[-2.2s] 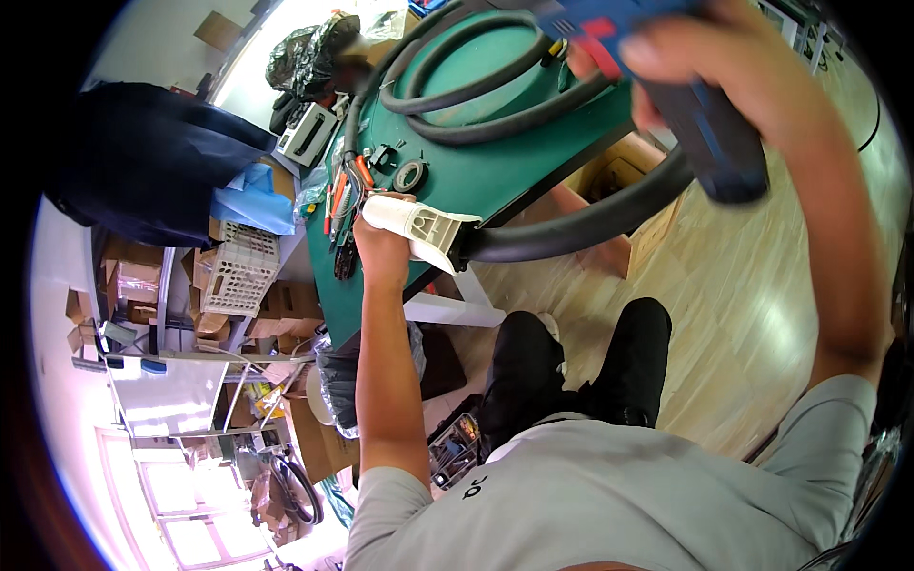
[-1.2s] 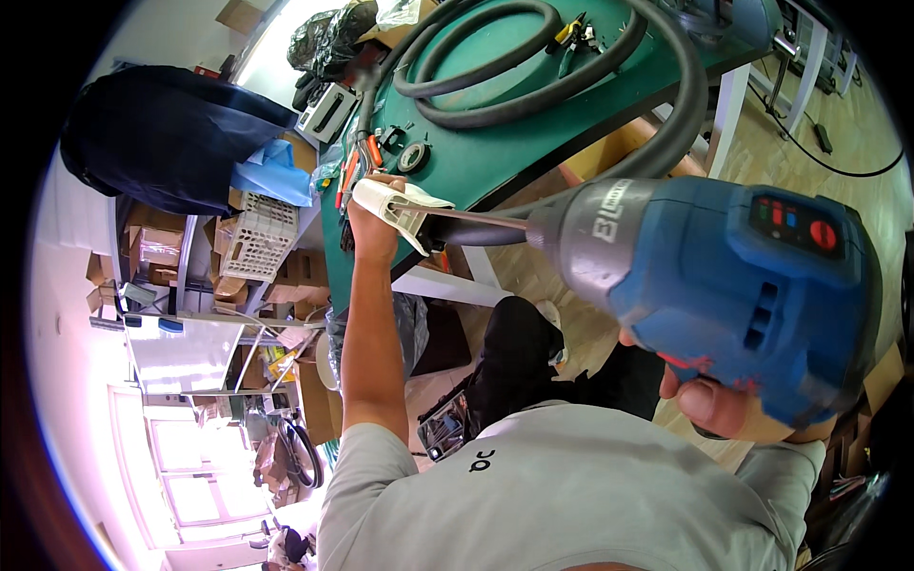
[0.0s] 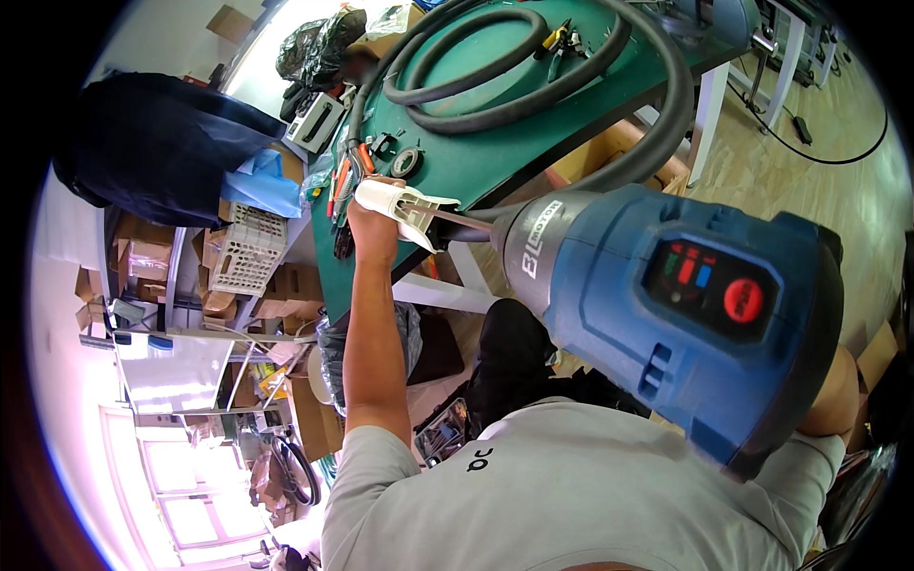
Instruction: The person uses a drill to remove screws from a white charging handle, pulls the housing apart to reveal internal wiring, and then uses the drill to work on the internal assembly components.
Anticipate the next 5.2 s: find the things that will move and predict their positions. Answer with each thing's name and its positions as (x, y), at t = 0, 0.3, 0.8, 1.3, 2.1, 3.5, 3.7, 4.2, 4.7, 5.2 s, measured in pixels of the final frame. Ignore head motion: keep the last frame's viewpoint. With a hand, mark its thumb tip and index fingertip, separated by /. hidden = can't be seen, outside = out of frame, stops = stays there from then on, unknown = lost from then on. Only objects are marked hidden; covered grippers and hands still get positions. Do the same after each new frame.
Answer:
blue cordless drill: (671, 300) (672, 329) (673, 333) (769, 323) (776, 285) (715, 249) (671, 267) (643, 274) (472, 187) (425, 60)
white charging handle: (404, 208) (413, 203) (415, 203) (447, 200) (429, 201) (419, 204) (411, 204) (401, 212) (404, 212) (405, 203)
right hand: (651, 416)/(616, 281) (655, 436)/(630, 292) (689, 433)/(624, 263) (660, 336)/(666, 264) (735, 349)/(690, 314) (697, 331)/(669, 295) (670, 356)/(654, 319) (667, 377)/(600, 208) (530, 301)/(461, 78) (393, 145)/(413, 35)

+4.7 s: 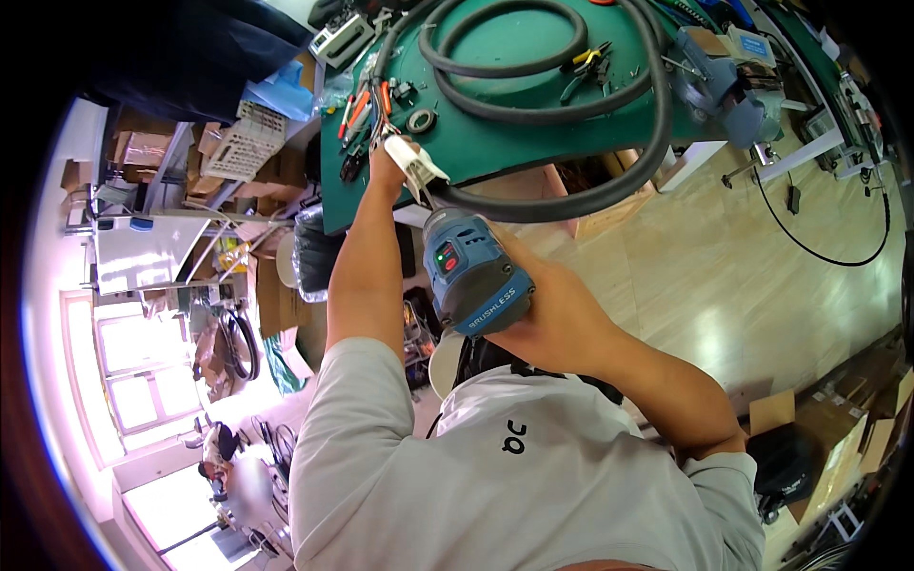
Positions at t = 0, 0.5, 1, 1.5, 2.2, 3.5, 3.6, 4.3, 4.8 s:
blue cordless drill: (476, 271) (475, 221) (487, 235) (472, 223) (445, 201) (456, 204) (459, 198) (445, 209) (485, 207)
white charging handle: (413, 163) (416, 155) (413, 155) (414, 154) (406, 150) (400, 149) (399, 145) (404, 147) (420, 154)
right hand: (483, 316)/(488, 206) (459, 281)/(473, 164) (475, 293)/(490, 165) (455, 284)/(473, 164) (450, 260)/(444, 193) (466, 252)/(463, 174) (470, 245)/(469, 176) (456, 256)/(449, 185) (465, 266)/(464, 188)

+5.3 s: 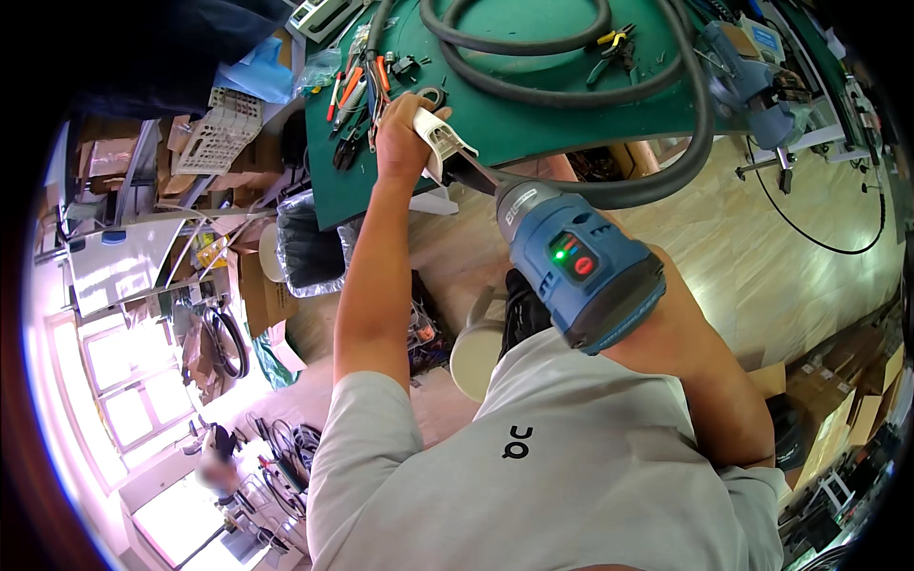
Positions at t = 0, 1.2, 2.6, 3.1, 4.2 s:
blue cordless drill: (578, 264) (700, 260) (533, 51) (526, 63) (502, 85)
white charging handle: (441, 141) (445, 153) (385, 154) (380, 147) (296, 179)
thick black coiled cable: (578, 100) (578, 100) (578, 100) (578, 100) (547, 106)
left hand: (445, 119)/(433, 108) (400, 90)/(442, 120) (440, 96)/(464, 126) (458, 97)/(469, 119) (398, 88)/(396, 101)
right hand: (567, 324)/(560, 223) (665, 317)/(656, 258) (584, 58)/(536, 20) (572, 65)/(532, 29) (478, 161)/(507, 165)

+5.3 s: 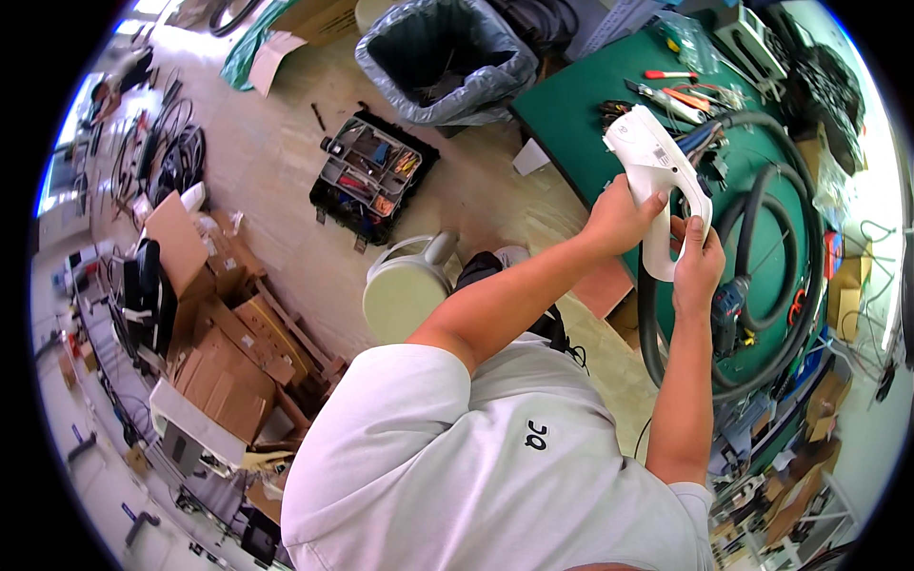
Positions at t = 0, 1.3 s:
left hand: (663, 202)/(644, 187) (430, 265)/(427, 266)
right hand: (699, 216)/(683, 216) (617, 318)/(620, 297)

